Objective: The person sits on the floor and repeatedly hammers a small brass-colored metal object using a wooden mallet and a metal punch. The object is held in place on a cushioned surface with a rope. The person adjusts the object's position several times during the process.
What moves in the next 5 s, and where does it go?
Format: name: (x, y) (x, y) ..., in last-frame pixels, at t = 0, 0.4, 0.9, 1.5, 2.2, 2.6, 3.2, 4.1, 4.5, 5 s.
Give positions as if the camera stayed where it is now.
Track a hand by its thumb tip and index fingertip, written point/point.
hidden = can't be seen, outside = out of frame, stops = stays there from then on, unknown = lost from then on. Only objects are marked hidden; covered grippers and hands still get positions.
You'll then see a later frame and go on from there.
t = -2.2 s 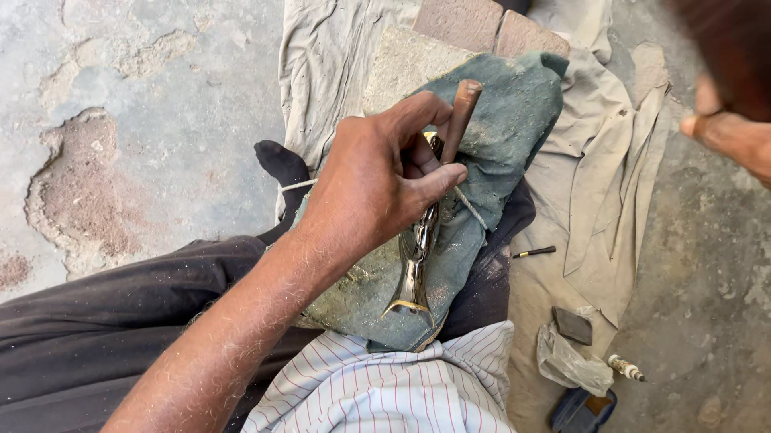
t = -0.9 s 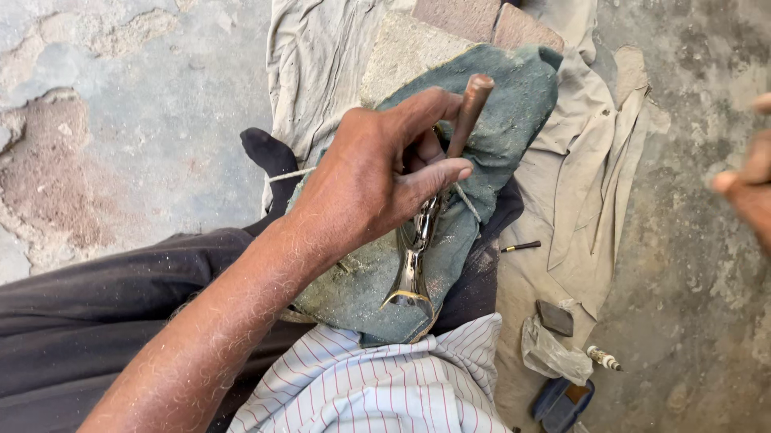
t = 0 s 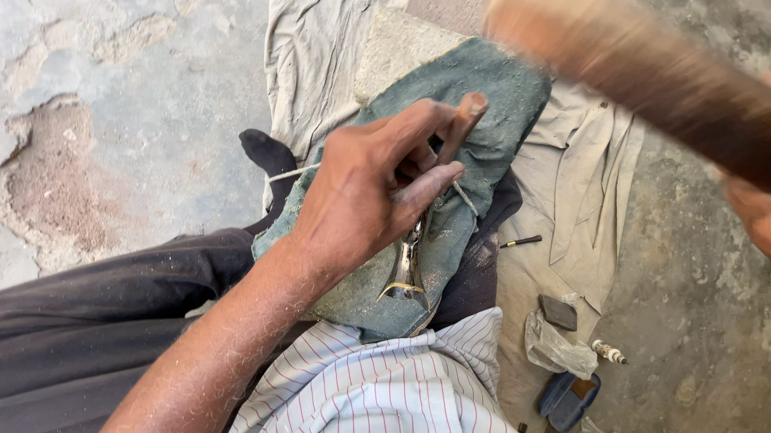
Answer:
brown metal punch: (457, 136) (456, 140) (465, 148) (461, 152) (457, 170) (461, 162) (429, 160) (456, 150) (419, 135) (444, 144)
wooden mallet stick: (657, 78) (706, 116) outside outside (662, 168) outside (759, 234) (707, 191) (686, 174) (595, 55)
left hand: (458, 173)/(454, 123) (458, 179)/(461, 114) (463, 184)/(476, 122) (456, 184)/(456, 139) (456, 195)/(461, 156) (458, 191)/(462, 142) (447, 190)/(444, 139) (455, 192)/(451, 133) (439, 182)/(422, 131) (448, 187)/(429, 134)

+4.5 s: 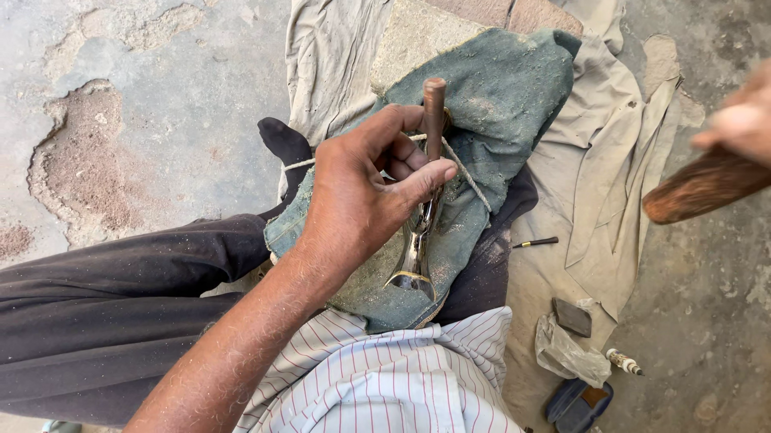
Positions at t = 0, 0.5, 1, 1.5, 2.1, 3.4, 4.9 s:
brown metal punch: (434, 126) (458, 136) (451, 132) (459, 133) (450, 126) (457, 138) (472, 150)
wooden mallet stick: (717, 178) (624, 51) (685, 118) (755, 193) (768, 100) (675, 67) outside
left hand: (451, 175)/(437, 123) (460, 180)/(443, 125) (458, 179)/(442, 114) (463, 184)/(450, 114) (461, 183)/(452, 127) (454, 182)/(447, 122) (470, 192)/(470, 138)
right hand: (664, 136)/(688, 140) (654, 97)/(681, 102) (664, 98)/(689, 99) (667, 111)/(688, 109) (684, 138)/(702, 132) (687, 124)/(696, 109) (723, 176)/(725, 150)

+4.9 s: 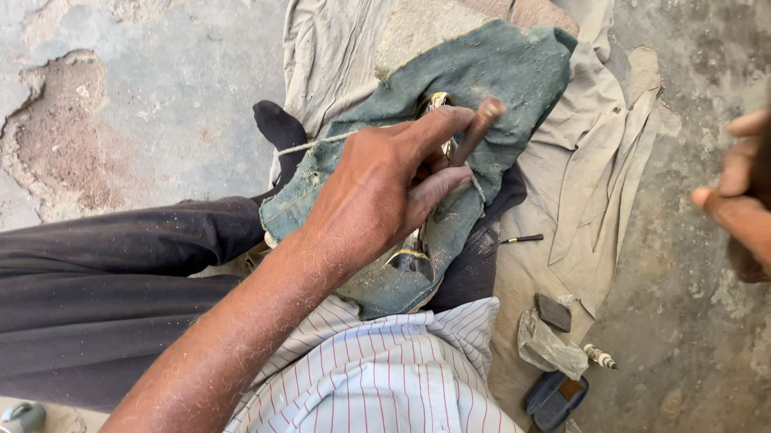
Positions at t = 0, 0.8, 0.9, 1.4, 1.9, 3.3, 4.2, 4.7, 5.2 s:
brown metal punch: (472, 137) (484, 168) (472, 165) (477, 158) (462, 168) (442, 211) (427, 206) (434, 190) (355, 121)
wooden mallet stick: (759, 180) outside outside outside (756, 146) outside (583, 203) (667, 171) (563, 202)
left hand: (468, 179)/(471, 125) (463, 194)/(485, 148) (464, 193)/(484, 142) (469, 193)/(483, 146) (463, 197)/(472, 155) (440, 212)/(449, 188) (435, 211)/(438, 185) (433, 209)/(440, 185) (385, 155)/(375, 136)
right hand: (698, 180)/(701, 155) (709, 231)/(725, 191) (711, 233)/(728, 197) (711, 212)/(734, 186) (717, 234)/(735, 204) (704, 255)/(733, 237) (696, 232)/(701, 230) (680, 214)/(700, 199) (528, 235)/(541, 225)

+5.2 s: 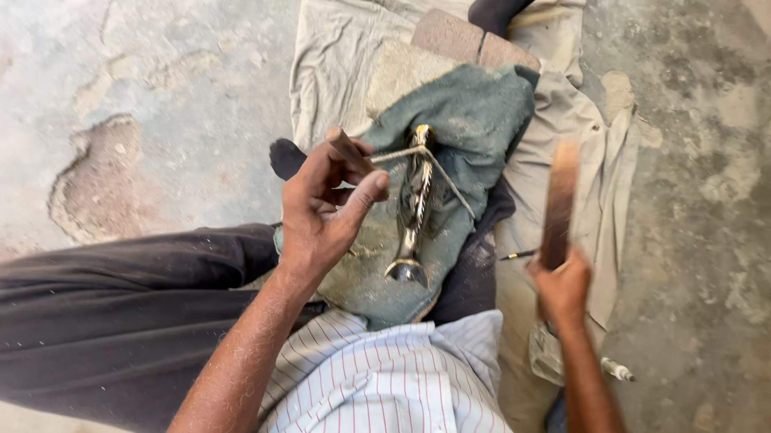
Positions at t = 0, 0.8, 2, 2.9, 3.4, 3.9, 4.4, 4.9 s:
brown metal punch: (353, 155) (401, 139) (375, 287) (399, 258) (373, 251) (402, 245) (357, 165) (436, 110)
wooden mallet stick: (558, 216) hidden hidden hidden hidden hidden (528, 275) (621, 255)
shiny dark brass vase: (416, 201) (431, 184) (407, 198) (422, 185) (408, 187) (412, 186) (405, 192) (405, 192)
white rope: (407, 152) (420, 148) (400, 259) (408, 236) stops
left hand: (381, 181)/(371, 166) (407, 147)/(396, 134) (379, 279)/(363, 206) (397, 264)/(382, 188) (382, 265)/(372, 199) (407, 260)/(380, 195) (344, 184)/(358, 161) (438, 141)/(435, 111)
right hand: (528, 250)/(540, 240) (394, 273)/(391, 263) (409, 214)/(426, 158) (444, 163)/(464, 95) (505, 275)/(513, 264) (482, 280)/(490, 263) (510, 297)/(515, 295) (579, 297)/(593, 270)

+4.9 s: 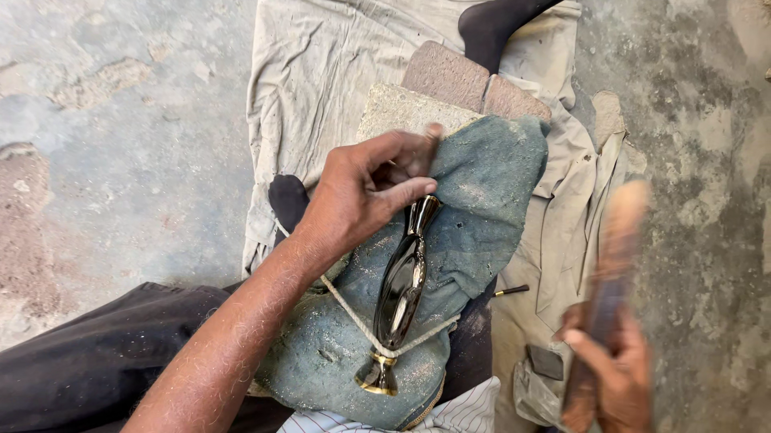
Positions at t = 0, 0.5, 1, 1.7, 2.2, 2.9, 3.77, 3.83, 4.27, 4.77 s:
brown metal punch: (426, 154) (435, 155) (435, 181) (436, 178) (444, 177) (444, 183) (437, 178) (432, 177) (440, 179) (443, 173)
wooden mallet stick: (608, 295) (695, 158) (597, 146) (590, 200) (589, 191) (599, 180) (602, 148) (702, 126) (611, 162) (704, 251)
left hand: (429, 191)/(425, 154) (445, 190)/(444, 128) (441, 207)/(446, 161) (442, 204)/(451, 155) (444, 206)/(457, 156) (449, 205)/(450, 157) (442, 210)/(443, 155) (439, 208)/(437, 154) (443, 214)/(444, 156) (446, 209)/(443, 153)
right hand: (566, 337)/(578, 307) (631, 258)/(657, 231) (649, 225)/(641, 181) (644, 232)/(658, 190) (634, 245)/(651, 209) (650, 220)/(666, 192) (628, 193)/(644, 155) (635, 183)/(651, 150) (642, 192)/(647, 172) (654, 186)/(674, 160)

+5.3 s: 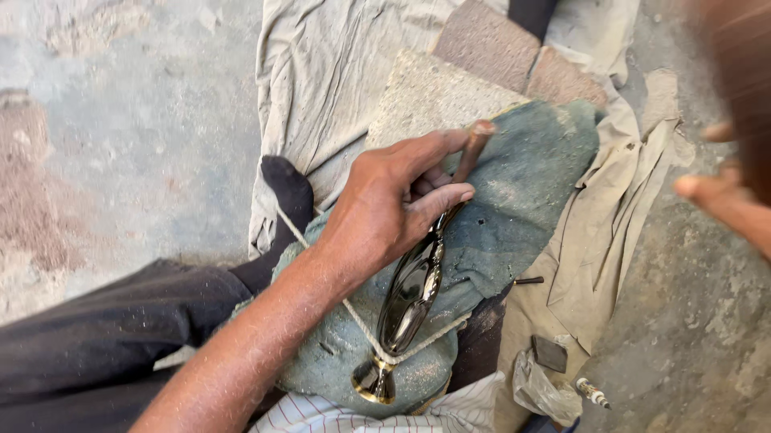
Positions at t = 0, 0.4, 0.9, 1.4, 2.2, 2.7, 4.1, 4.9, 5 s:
brown metal punch: (469, 156) (475, 168) (446, 156) (444, 157) (446, 163) (435, 164) (438, 156) (456, 157) (457, 155)
wooden mallet stick: (744, 90) (643, 171) (714, 90) (725, 225) (687, 110) (703, 139) (731, 113) (697, 98) (629, 122)
left hand: (468, 200)/(470, 137) (471, 203)/(477, 143) (458, 200)/(450, 147) (454, 200)/(449, 136) (452, 210)/(448, 150) (440, 210)/(435, 153) (449, 199)/(440, 147) (459, 197)/(454, 148) (458, 196)/(452, 149)
right hand: (680, 187)/(697, 162) (668, 215)/(684, 183) (669, 161)/(680, 133) (678, 139)/(713, 104) (640, 189)/(656, 161) (612, 182)/(625, 144) (637, 193)/(656, 153) (663, 187)/(679, 151) (665, 182)/(681, 146)

